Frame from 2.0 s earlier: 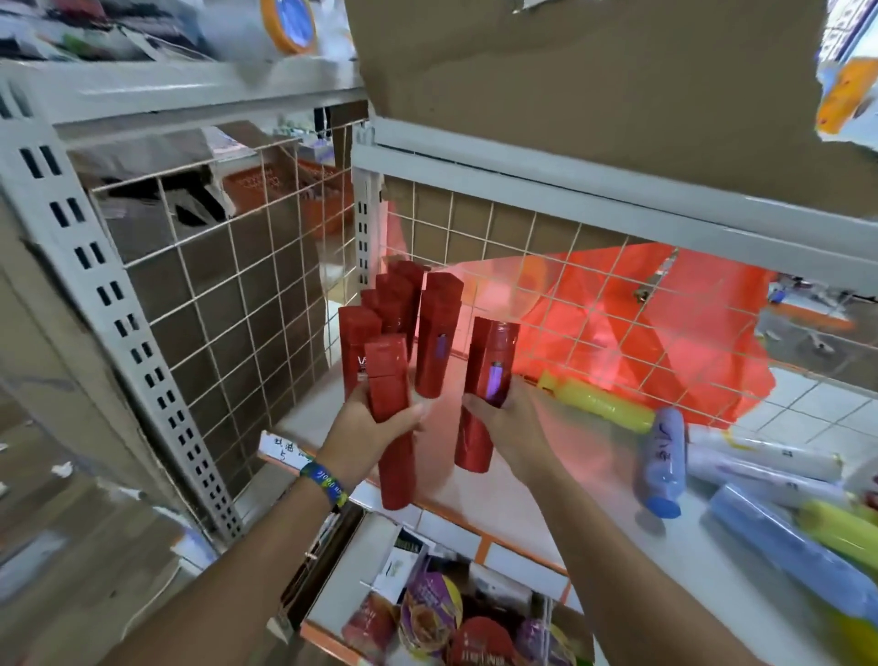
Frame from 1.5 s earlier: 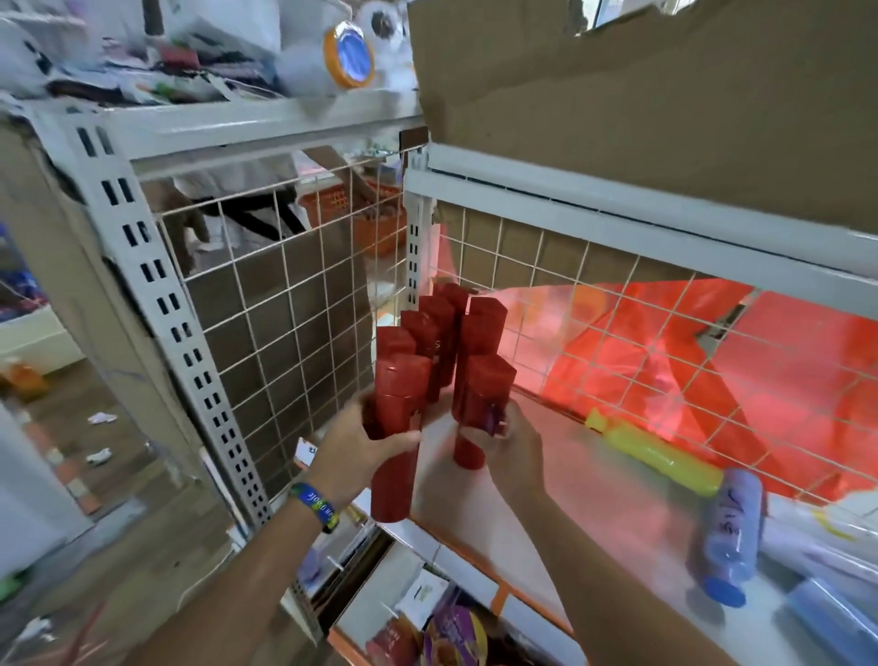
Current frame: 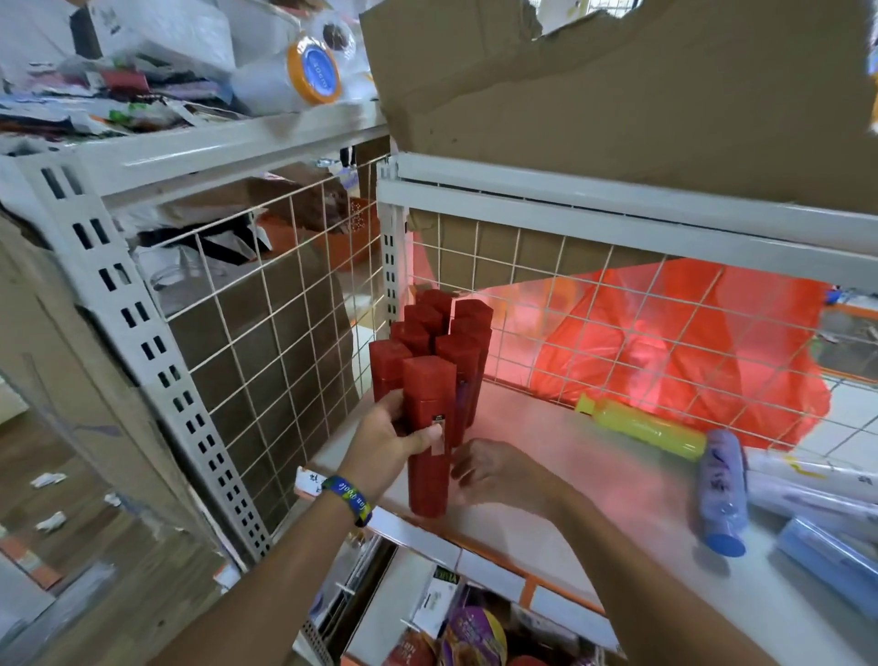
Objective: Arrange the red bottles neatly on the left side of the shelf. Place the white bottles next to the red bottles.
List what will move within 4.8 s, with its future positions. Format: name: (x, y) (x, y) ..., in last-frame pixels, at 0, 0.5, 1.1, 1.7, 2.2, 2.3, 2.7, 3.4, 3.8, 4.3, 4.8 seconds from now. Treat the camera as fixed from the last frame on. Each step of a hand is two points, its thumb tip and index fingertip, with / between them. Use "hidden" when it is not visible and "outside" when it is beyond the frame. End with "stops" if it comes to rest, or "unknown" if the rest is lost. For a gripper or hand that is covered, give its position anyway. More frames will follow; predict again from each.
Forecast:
red shampoo bottle: (428, 435) (460, 423) (448, 418) (438, 408) (433, 409) (432, 407) (432, 407) hidden hidden hidden hidden
left hand: (440, 426)/(434, 399) (468, 428)/(462, 398) (408, 433)/(401, 412) (402, 430)/(407, 427) (403, 433)/(409, 428) (413, 436)/(419, 432) (482, 460)/(488, 452) outside/(877, 530) outside outside outside
right hand: (464, 502)/(457, 474) (446, 476)/(460, 442) (432, 465)/(455, 436) (424, 455)/(445, 429) (435, 453)/(448, 441) (445, 450)/(451, 441) (522, 469)/(539, 441) outside outside outside outside

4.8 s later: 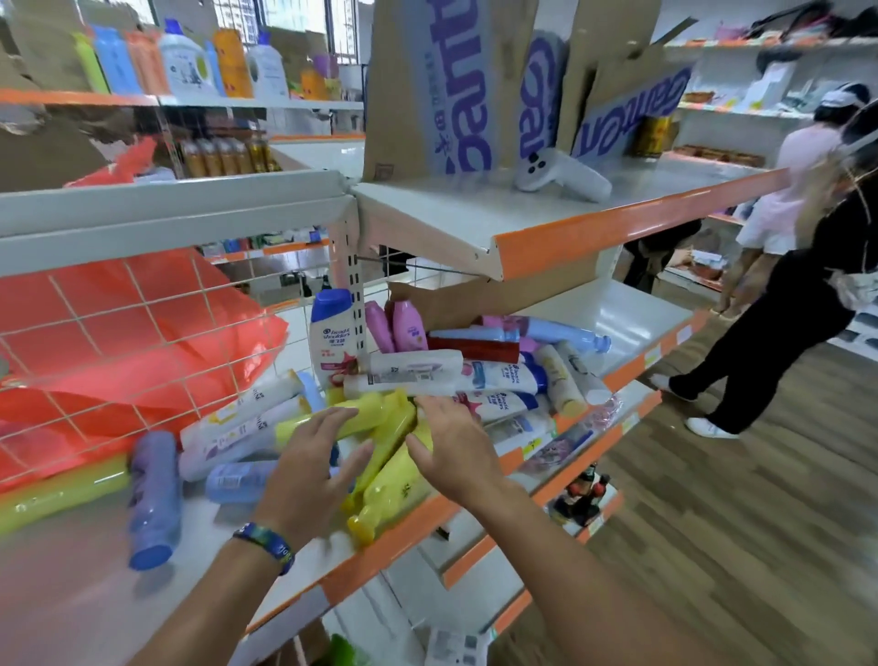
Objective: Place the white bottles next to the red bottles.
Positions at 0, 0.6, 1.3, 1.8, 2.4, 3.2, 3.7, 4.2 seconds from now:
red shampoo bottle with green label: (475, 349) (475, 349) (468, 349) (491, 333) (514, 341) (493, 354) (475, 368) (324, 433)
white Pantene bottle with gold cap: (583, 373) (583, 373) (583, 373) (583, 373) (583, 369) (582, 363) (562, 336) (398, 363)
left hand: (375, 442)/(359, 411) (466, 385)/(442, 360) (458, 373)/(442, 346) (486, 358)/(476, 325) (515, 353)/(507, 334) (500, 368)/(485, 342) (487, 382)/(466, 368) (348, 451)/(322, 453)
right hand: (406, 432)/(417, 394) (489, 383)/(489, 354) (500, 355)/(502, 335) (529, 352)/(534, 326) (570, 351)/(581, 322) (575, 386)/(586, 373) (548, 358)/(574, 348) (391, 397)/(412, 376)

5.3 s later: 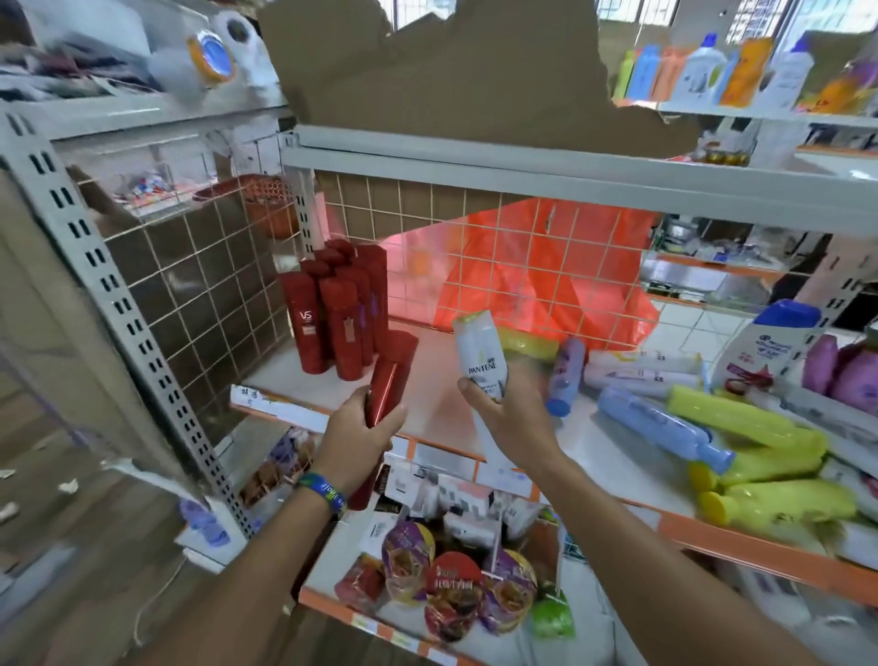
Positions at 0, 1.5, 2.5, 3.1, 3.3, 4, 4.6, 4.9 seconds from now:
red shampoo bottle with green label: (380, 416) (384, 336) (392, 326) (385, 331) (390, 334) (381, 329) stops
white Pantene bottle with gold cap: (483, 368) (461, 323) stops
left hand: (406, 404)/(395, 403) (399, 357)/(392, 328) (396, 344)/(403, 320) (379, 339)/(388, 318) (370, 337)/(369, 321) (366, 338)/(367, 328) (416, 362)/(417, 357) (431, 365)/(434, 361)
right hand: (462, 379)/(477, 379) (446, 329)/(462, 325) (412, 389)/(421, 360) (381, 376)/(391, 353) (378, 371)/(391, 350) (370, 371)/(382, 348) (453, 360)/(477, 369) (462, 360)/(491, 339)

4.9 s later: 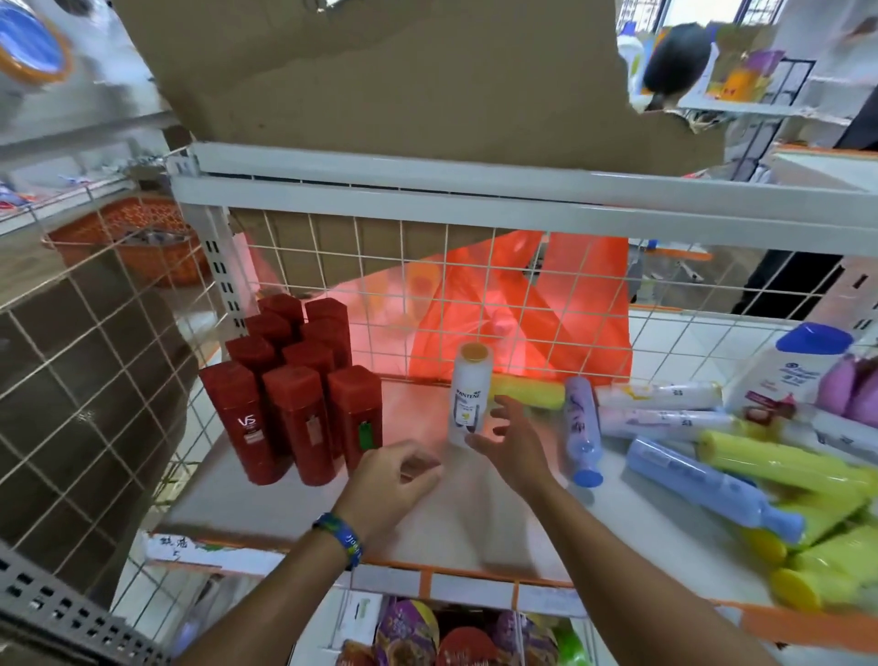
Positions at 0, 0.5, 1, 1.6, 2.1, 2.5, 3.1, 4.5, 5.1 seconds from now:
white Pantene bottle with gold cap: (469, 395) (458, 384) (441, 369) stops
yellow bottle: (525, 393) (525, 393) (525, 393) (519, 389) (501, 402) (592, 377) (665, 468) (663, 475) (663, 475)
left hand: (440, 470)/(444, 465) (440, 473)/(440, 463) (433, 467)/(434, 454) (441, 463)/(445, 450) (457, 465)/(459, 451) (501, 472)/(506, 460) (585, 505)/(589, 491) outside/(877, 577) outside
right hand: (466, 437)/(494, 401) (446, 419)/(456, 399) (432, 403)/(439, 383) (503, 399)/(498, 376) (499, 415)/(515, 393) (568, 377)/(587, 383) (638, 459)/(678, 457) outside outside

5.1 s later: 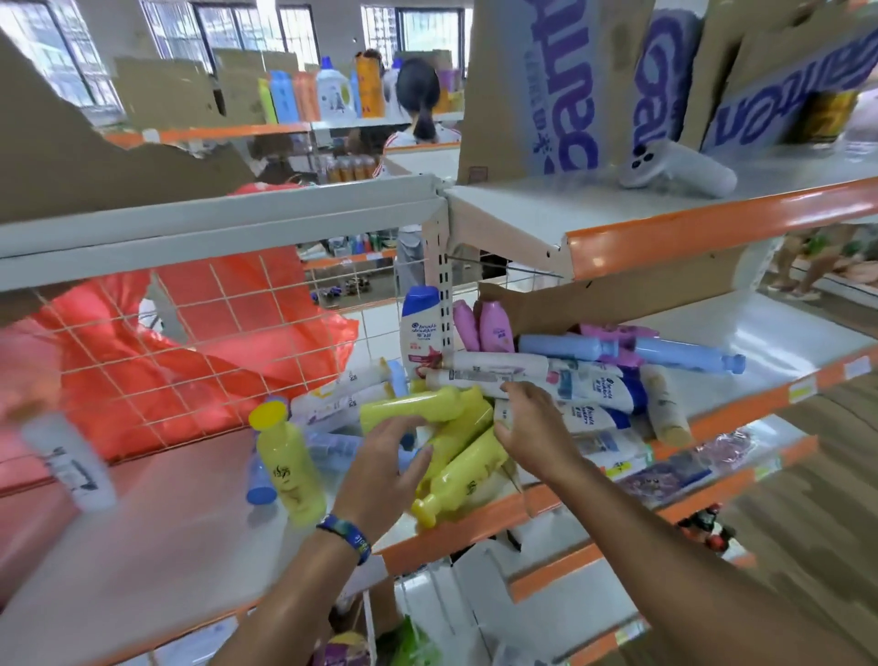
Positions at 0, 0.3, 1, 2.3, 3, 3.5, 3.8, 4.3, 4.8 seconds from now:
white Pantene bottle with purple label: (343, 412) (343, 412) (343, 412) (308, 360) (217, 388) (110, 414) (5, 478) outside outside
white Pantene bottle with gold cap: (480, 382) (480, 382) (480, 382) (480, 385) (426, 331) (281, 297) (121, 298) outside outside
left hand: (431, 443)/(428, 420) (342, 357)/(338, 329) (324, 376)/(324, 355) (316, 377)/(322, 354) (240, 380)/(227, 367) (139, 417)/(114, 402) (36, 485)/(13, 465) outside outside
right hand: (496, 421)/(505, 385) (438, 393)/(442, 358) (440, 379)/(448, 351) (480, 396)/(490, 366) (416, 356)/(439, 326) (284, 331)/(294, 297) (141, 336)/(164, 301) outside (5, 551)/(9, 531)

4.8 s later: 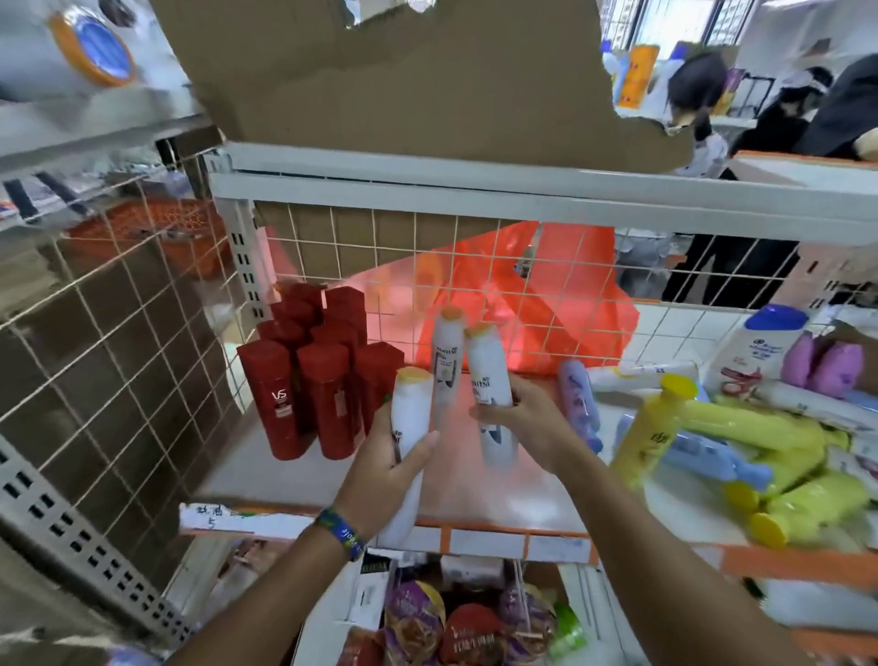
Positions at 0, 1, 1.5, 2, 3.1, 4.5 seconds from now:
white Pantene bottle with purple label: (406, 453) (404, 446) (410, 445) (438, 439) (466, 407) (434, 397)
white Pantene bottle with gold cap: (490, 394) (459, 372) (454, 368) (459, 348) stops
left hand: (433, 435)/(419, 403) (431, 419)/(410, 397) (440, 420)/(416, 392) (464, 413)/(444, 398) (454, 404)/(443, 394) (499, 420)/(491, 407)
right hand: (474, 416)/(476, 402) (449, 396)/(460, 375) (443, 393)/(456, 372) (467, 419)/(472, 405) (456, 447)/(467, 419) (472, 432)/(483, 404)

